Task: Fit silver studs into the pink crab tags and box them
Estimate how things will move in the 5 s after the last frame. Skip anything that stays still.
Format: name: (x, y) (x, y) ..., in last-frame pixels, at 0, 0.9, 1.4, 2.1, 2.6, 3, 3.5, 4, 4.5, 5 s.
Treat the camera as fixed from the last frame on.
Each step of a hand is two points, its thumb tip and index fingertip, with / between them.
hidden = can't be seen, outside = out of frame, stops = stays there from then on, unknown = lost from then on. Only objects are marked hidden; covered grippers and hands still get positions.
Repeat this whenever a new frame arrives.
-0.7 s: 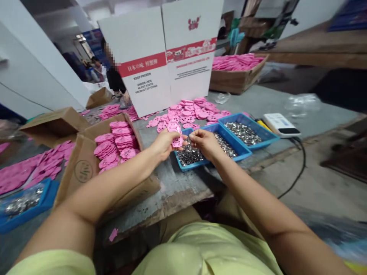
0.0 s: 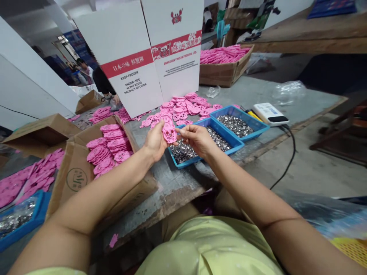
pink crab tag: (169, 131) (170, 128) (172, 132) (176, 126) stops
small silver stud: (178, 131) (180, 134) (182, 131) (187, 127) (184, 126) hidden hidden hidden hidden hidden
left hand: (168, 120)/(173, 123) (189, 136)/(174, 128) (175, 118)/(177, 124) (187, 138)/(178, 116) (191, 137)/(177, 117) (193, 138)/(177, 118) (193, 138)/(177, 119) (193, 137)/(176, 118) (194, 137)/(177, 119) (190, 142)/(178, 120)
right hand: (176, 131)/(183, 134) (177, 134)/(184, 136) (180, 130)/(189, 136) (186, 127)/(190, 132) (182, 127)/(186, 131) (181, 126)/(185, 132) stops

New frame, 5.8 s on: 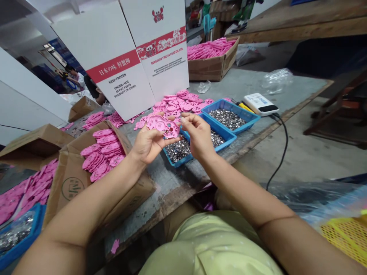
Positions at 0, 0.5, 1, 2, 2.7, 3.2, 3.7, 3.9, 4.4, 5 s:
pink crab tag: (162, 127) (163, 130) (165, 134) (163, 132) (160, 131) (158, 130) (158, 130) (158, 130) (160, 131) (163, 134)
left hand: (167, 133)/(164, 115) (166, 136)/(164, 121) (169, 137)/(171, 130) (180, 136)/(171, 130) (176, 134)/(168, 125) (173, 134)/(165, 126) (173, 134)/(166, 123) (174, 135)/(166, 124) (176, 137)/(168, 128) (181, 141)/(172, 131)
right hand: (180, 119)/(182, 124) (203, 138)/(201, 138) (205, 131)/(199, 130) (170, 135)/(179, 136) (173, 131)/(175, 133) (191, 130)/(190, 129) (190, 169)/(190, 173) (189, 169)/(190, 172) (179, 160)/(183, 165) (175, 133)/(179, 137)

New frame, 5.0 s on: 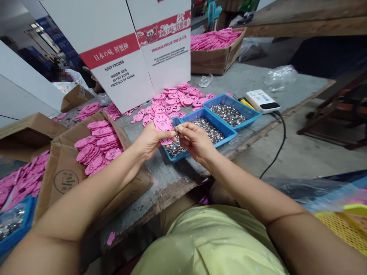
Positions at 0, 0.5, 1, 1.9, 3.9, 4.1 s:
small silver stud: (175, 129) (171, 127) (174, 122) hidden hidden hidden
left hand: (181, 135)/(173, 124) (174, 134)/(168, 123) (175, 137)/(176, 120) (178, 139)/(177, 122) (170, 142)/(173, 129) (168, 143)/(171, 128)
right hand: (176, 127)/(180, 131) (169, 125)/(173, 128) (176, 120)/(180, 126) (173, 126)/(176, 129) (224, 111)/(223, 114) unknown

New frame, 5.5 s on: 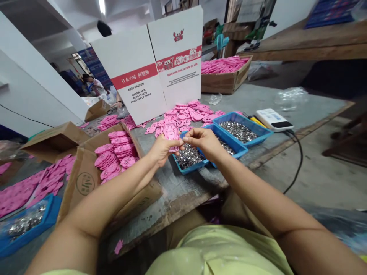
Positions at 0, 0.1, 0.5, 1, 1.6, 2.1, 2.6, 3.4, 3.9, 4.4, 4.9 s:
pink crab tag: (172, 137) (173, 137) (176, 132) (175, 130) (174, 130) (176, 136) (176, 140) (176, 141) (179, 146) (174, 143) (172, 138)
small silver stud: (183, 140) (184, 139) (190, 132) (186, 134) hidden hidden hidden hidden hidden hidden hidden
small silver stud: hidden hidden hidden hidden hidden hidden hidden hidden (202, 138) (183, 144) (182, 138)
left hand: (187, 143)/(181, 137) (185, 139)/(182, 137) (180, 135)/(185, 119) (186, 141)/(185, 115) (186, 140)/(184, 116) (178, 139)/(183, 129) (176, 142)/(184, 133) (176, 145)/(181, 138) (179, 150)/(185, 142) (186, 147)/(182, 142) (187, 143)/(182, 138)
right hand: (180, 139)/(188, 140) (181, 137)/(189, 140) (190, 132)/(195, 138) (186, 131)/(191, 137) (184, 132)/(188, 135) (209, 134)/(206, 133) (209, 144)/(208, 146) (212, 136)/(210, 140) (197, 138)/(205, 137) (182, 143)/(186, 147) (182, 139)/(181, 139)

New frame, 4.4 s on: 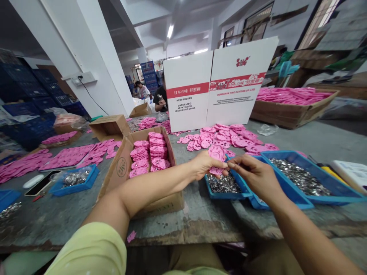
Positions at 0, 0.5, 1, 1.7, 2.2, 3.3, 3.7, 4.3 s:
pink crab tag: (217, 159) (217, 153) (218, 153) (216, 152) (222, 154) (228, 156) stops
left hand: (230, 168)/(226, 161) (233, 164)/(228, 157) (234, 165)/(226, 157) (231, 164)/(224, 152) (234, 168)/(231, 156) (241, 174)/(239, 156) (241, 175)/(240, 159) (238, 174)/(238, 160)
right hand: (228, 163)/(228, 168) (230, 158)/(226, 158) (227, 159)/(225, 161) (227, 159)/(221, 157) (228, 156)/(233, 161) (232, 159)/(235, 163) (232, 160)/(236, 163) (233, 161)/(238, 165)

